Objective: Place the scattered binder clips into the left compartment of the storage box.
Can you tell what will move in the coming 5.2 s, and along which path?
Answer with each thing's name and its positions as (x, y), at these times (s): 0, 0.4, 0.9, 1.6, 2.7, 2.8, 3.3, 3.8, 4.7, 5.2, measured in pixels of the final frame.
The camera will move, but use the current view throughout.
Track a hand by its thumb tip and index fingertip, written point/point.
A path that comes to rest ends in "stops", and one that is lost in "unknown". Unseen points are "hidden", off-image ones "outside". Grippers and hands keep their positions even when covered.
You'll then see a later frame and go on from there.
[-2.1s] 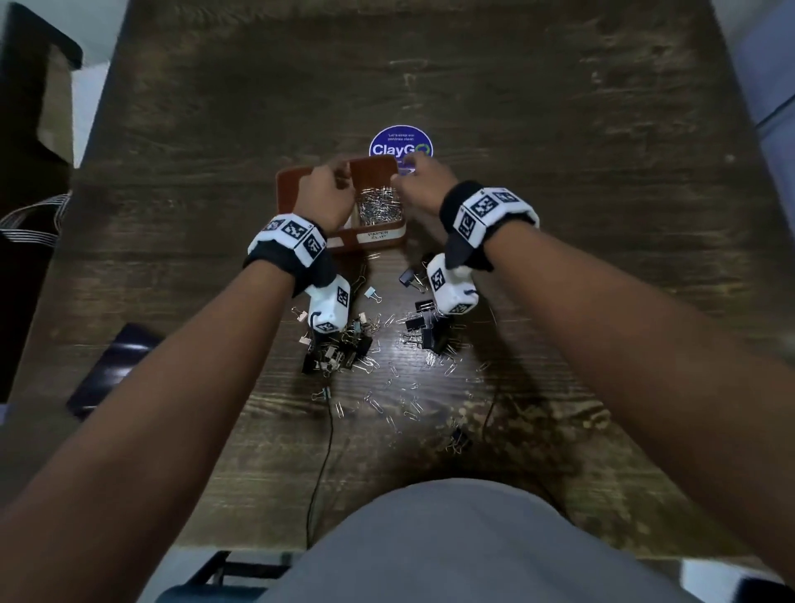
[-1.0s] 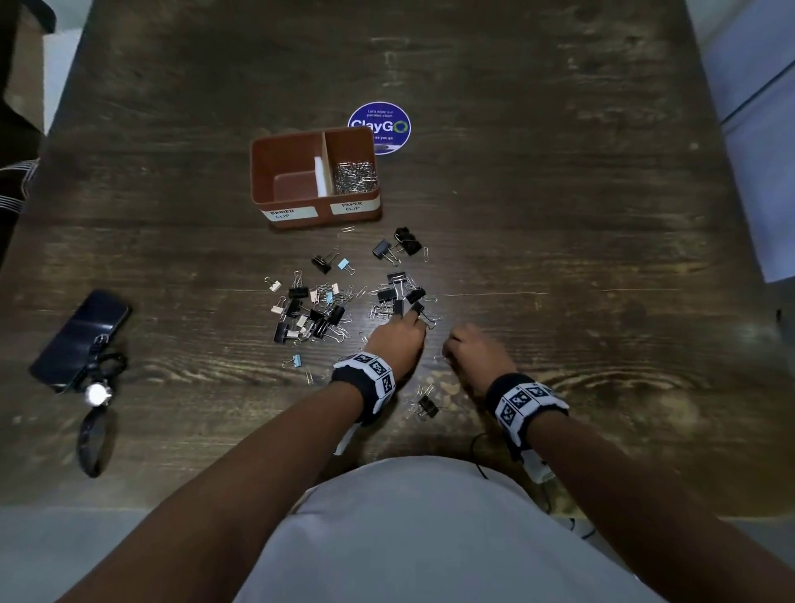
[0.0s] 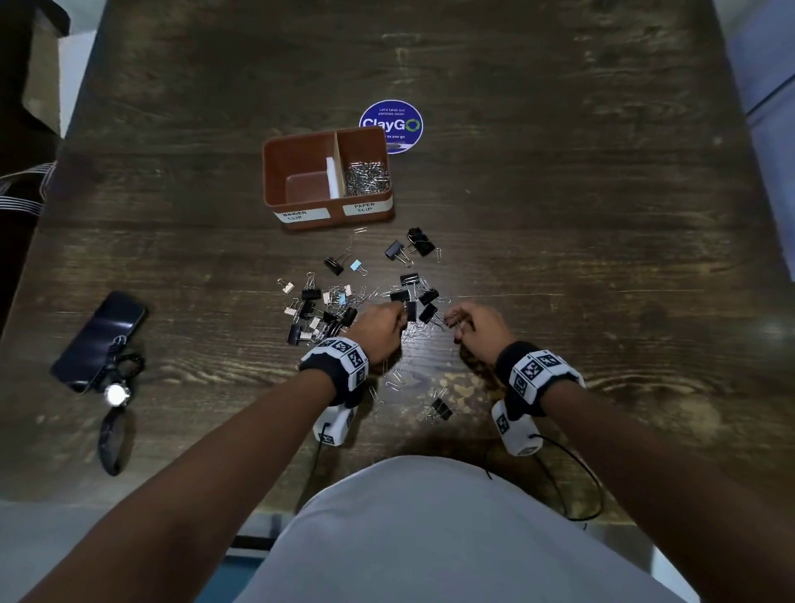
left hand: (395, 322)/(400, 327) (411, 319)/(402, 326) (407, 340)/(409, 328) (349, 154)/(349, 158) (379, 309)/(385, 305) (387, 304)/(384, 301) (376, 327)/(384, 311) (370, 269)/(374, 262) (335, 232)/(340, 231) (394, 327)/(394, 312)
right hand: (468, 326)/(448, 319) (448, 342)/(459, 338) (461, 353)/(456, 350) (442, 176)/(435, 171) (455, 289)/(442, 272) (456, 280)/(439, 268) (417, 287)/(425, 272) (442, 286)/(446, 293) (393, 170)/(388, 167) (426, 325)/(425, 312)

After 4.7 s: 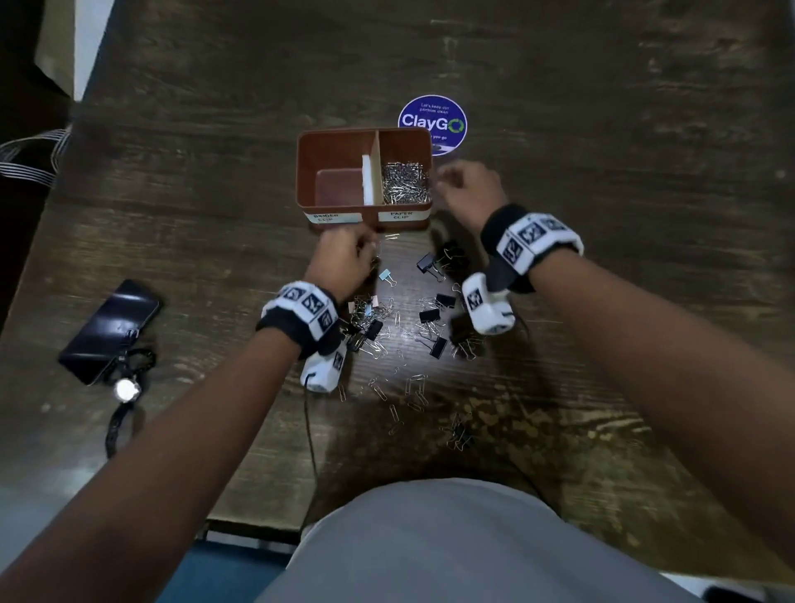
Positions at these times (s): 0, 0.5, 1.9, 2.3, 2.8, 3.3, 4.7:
black binder clip: (460, 338) (459, 340) (465, 373) stops
left hand: (371, 242)/(375, 240) (421, 345)/(421, 328) (406, 340)/(404, 332) (392, 347)/(399, 334) (396, 186)/(384, 186) (429, 304)/(423, 303) (416, 320)/(418, 308)
right hand: (441, 182)/(435, 177) (456, 347)/(454, 332) (502, 381)/(493, 376) (482, 310)/(484, 313) (434, 166)/(435, 163) (487, 326)/(485, 321) (454, 335)/(451, 332)

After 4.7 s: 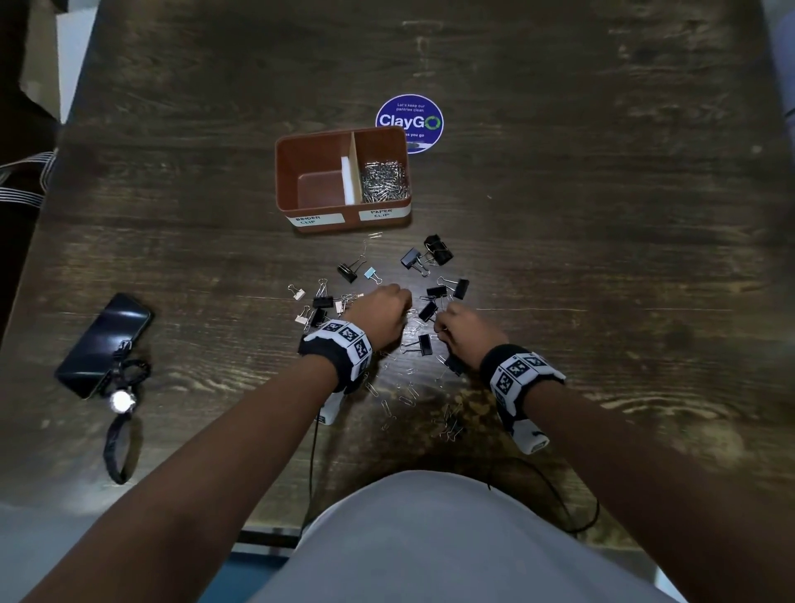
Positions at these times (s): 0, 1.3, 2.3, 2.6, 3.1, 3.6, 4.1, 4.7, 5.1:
left hand: (403, 315)/(404, 304) (401, 276)/(398, 284) (384, 237)/(391, 233) (377, 159)/(375, 154) (391, 257)/(393, 258) (384, 317)/(384, 311) (394, 325)/(400, 307) (382, 339)/(388, 344) (417, 366)/(405, 362)
right hand: (441, 328)/(438, 325) (421, 299)/(420, 306) (426, 249)/(426, 250) (404, 163)/(396, 171) (477, 274)/(472, 274) (448, 295)/(452, 290) (472, 304)/(467, 304) (489, 358)/(487, 363) (486, 369)/(488, 371)

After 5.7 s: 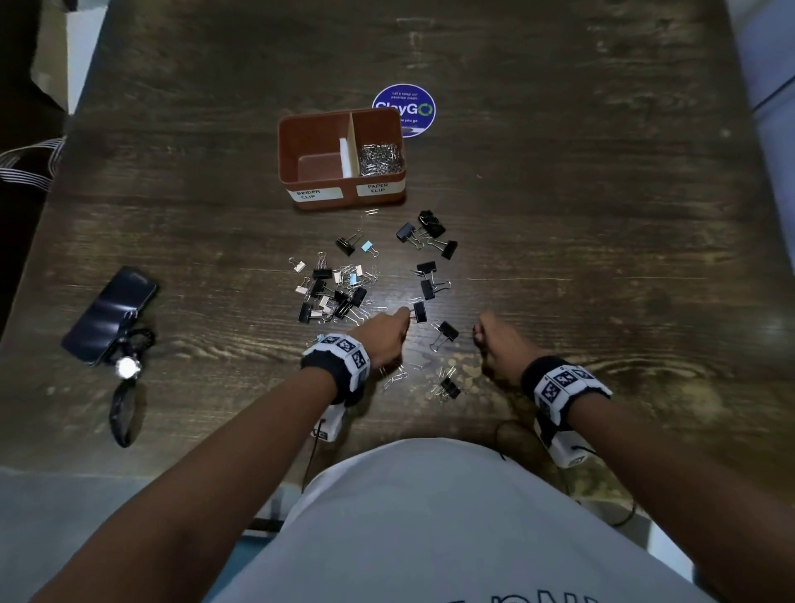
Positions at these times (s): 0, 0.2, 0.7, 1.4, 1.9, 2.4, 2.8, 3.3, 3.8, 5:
black binder clip with tangled wires: (450, 388) (450, 388) (450, 388) (450, 388) (450, 388) (450, 388) (450, 388) (449, 386) (476, 347) (492, 342)
left hand: (399, 333)/(402, 327) (388, 338)/(400, 327) (404, 378)/(399, 360) (384, 360)/(387, 355) (390, 359)/(400, 351) (407, 348)/(408, 342) (369, 143)/(374, 135) (399, 215)/(406, 200) (424, 375)/(429, 361) (388, 346)/(393, 347)
right hand: (493, 345)/(480, 341) (473, 348)/(460, 353) (460, 370)/(446, 364) (425, 276)/(426, 279) (429, 164)/(425, 155) (481, 323)/(470, 322) (475, 361)/(466, 359) (441, 407)/(441, 373) (471, 360)/(468, 342) (469, 380)/(462, 374)

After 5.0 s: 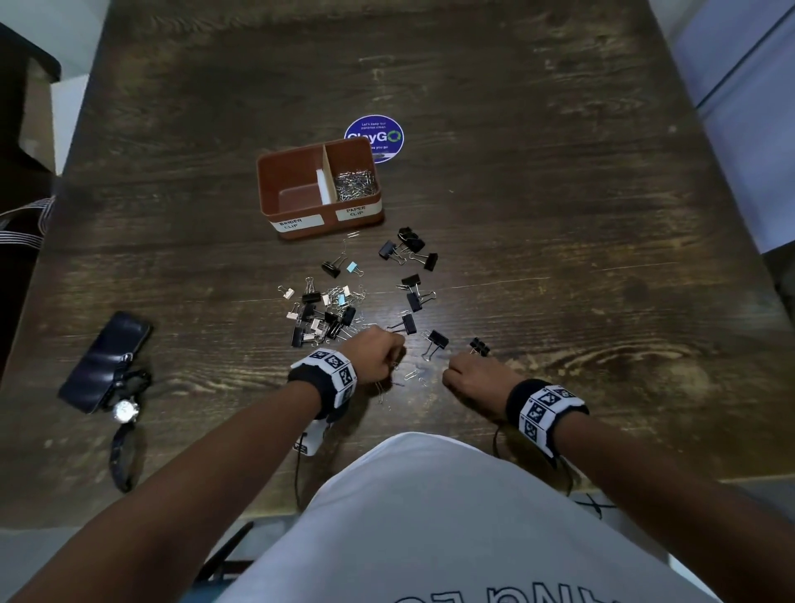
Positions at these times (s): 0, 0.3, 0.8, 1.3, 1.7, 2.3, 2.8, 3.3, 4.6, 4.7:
left hand: (381, 359)/(386, 360) (367, 360)/(381, 363) (376, 380)/(380, 389) (392, 402)/(373, 389) (373, 413)/(377, 398) (328, 372)/(340, 366) (345, 369)/(347, 360) (328, 361)/(327, 381) (328, 307)/(326, 308) (327, 247)/(325, 253)
right hand: (464, 385)/(457, 380) (474, 386)/(457, 377) (439, 377)/(435, 387) (430, 393)/(428, 386) (433, 392)/(437, 390) (426, 359)/(414, 372) (389, 375)/(395, 364) (406, 365)/(397, 362) (390, 314)/(391, 318) (379, 260)/(377, 262)

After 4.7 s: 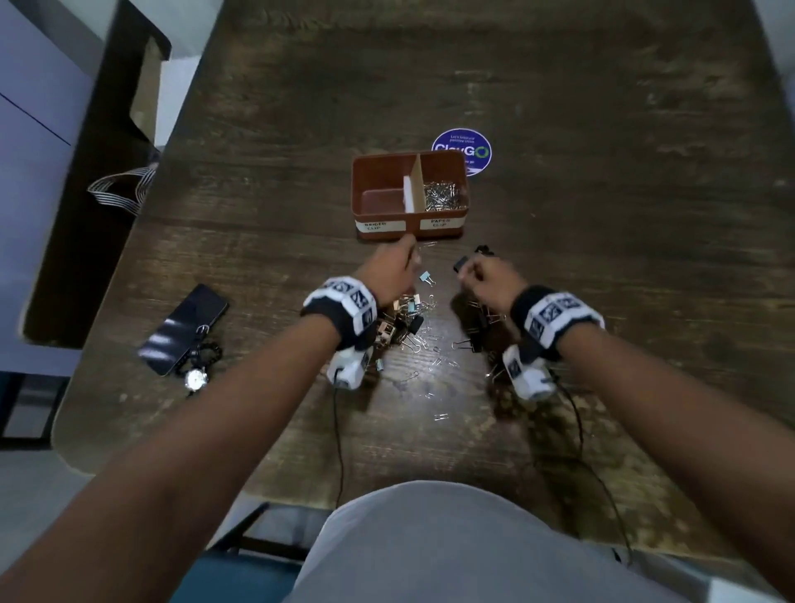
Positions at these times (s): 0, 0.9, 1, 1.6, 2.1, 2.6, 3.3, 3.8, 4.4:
left hand: (417, 256)/(414, 261) (438, 228)/(445, 212) (437, 243)/(446, 210) (379, 354)/(388, 342) (342, 321)/(350, 312) (405, 328)/(406, 325) (397, 324)/(415, 315) (432, 286)/(425, 295) (429, 312)/(427, 303)
right hand: (463, 276)/(460, 278) (463, 303)/(454, 306) (457, 322)/(445, 326) (439, 334)/(427, 316) (438, 340)/(433, 320) (446, 328)/(439, 314) (444, 333)/(435, 320) (456, 284)/(458, 281) (440, 300)/(448, 294)

